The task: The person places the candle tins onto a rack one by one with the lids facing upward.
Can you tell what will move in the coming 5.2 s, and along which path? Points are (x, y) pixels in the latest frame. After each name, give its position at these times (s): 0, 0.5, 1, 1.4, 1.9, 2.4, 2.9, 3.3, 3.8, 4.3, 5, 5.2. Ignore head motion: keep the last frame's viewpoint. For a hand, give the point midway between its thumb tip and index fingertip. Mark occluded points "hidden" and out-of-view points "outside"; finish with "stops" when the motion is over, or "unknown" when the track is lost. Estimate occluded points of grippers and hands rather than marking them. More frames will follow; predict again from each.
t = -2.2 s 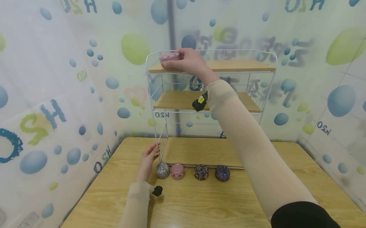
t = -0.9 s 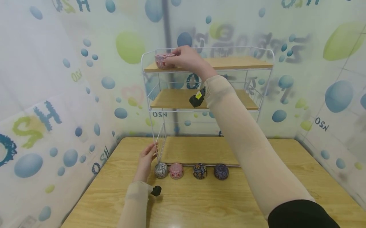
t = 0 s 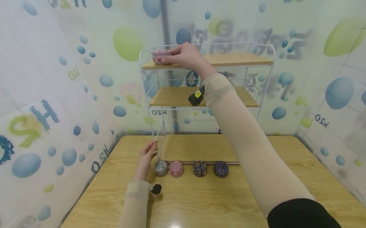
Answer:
right hand: (162, 62) (163, 63) (162, 62) (162, 61) (162, 61) (163, 57) (171, 51) (182, 52) (191, 68) (201, 89) (207, 116) (210, 125)

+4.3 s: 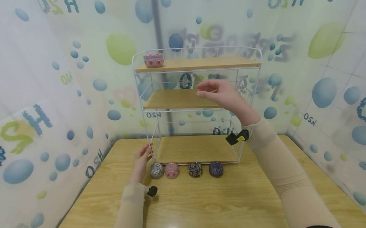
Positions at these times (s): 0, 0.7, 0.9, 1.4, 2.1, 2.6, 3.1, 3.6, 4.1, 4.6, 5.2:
right hand: (193, 91) (200, 117) (203, 126) (205, 142) (211, 157) (212, 165) (211, 166) stops

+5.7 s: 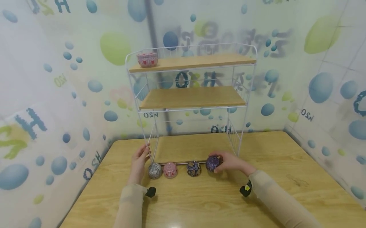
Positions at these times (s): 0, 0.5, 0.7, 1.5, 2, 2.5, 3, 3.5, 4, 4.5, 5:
purple patterned candle tin: (213, 164) (212, 160) (212, 159) (212, 155) stops
right hand: (209, 163) (208, 160) (207, 159) (208, 156) stops

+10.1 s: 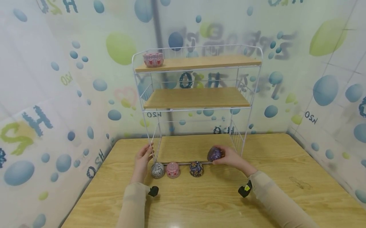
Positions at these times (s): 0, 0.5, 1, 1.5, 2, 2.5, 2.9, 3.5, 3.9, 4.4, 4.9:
purple patterned candle tin: (214, 155) (214, 153) (215, 154) (215, 155) (216, 154) (217, 155) (217, 154) (218, 154) (219, 152) (218, 151) (220, 148)
right hand: (211, 154) (211, 154) (211, 155) (212, 156) (212, 156) (213, 156) (213, 155) (214, 155) (215, 154) (215, 152) (216, 149)

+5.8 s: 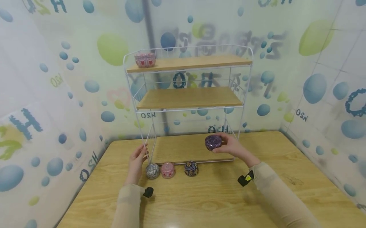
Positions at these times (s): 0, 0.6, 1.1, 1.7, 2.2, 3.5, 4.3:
purple patterned candle tin: (213, 142) (213, 139) (211, 137) (209, 134) (208, 131) (204, 123) (202, 117)
right hand: (210, 143) (209, 139) (207, 138) (205, 135) (204, 132) (201, 123) (199, 117)

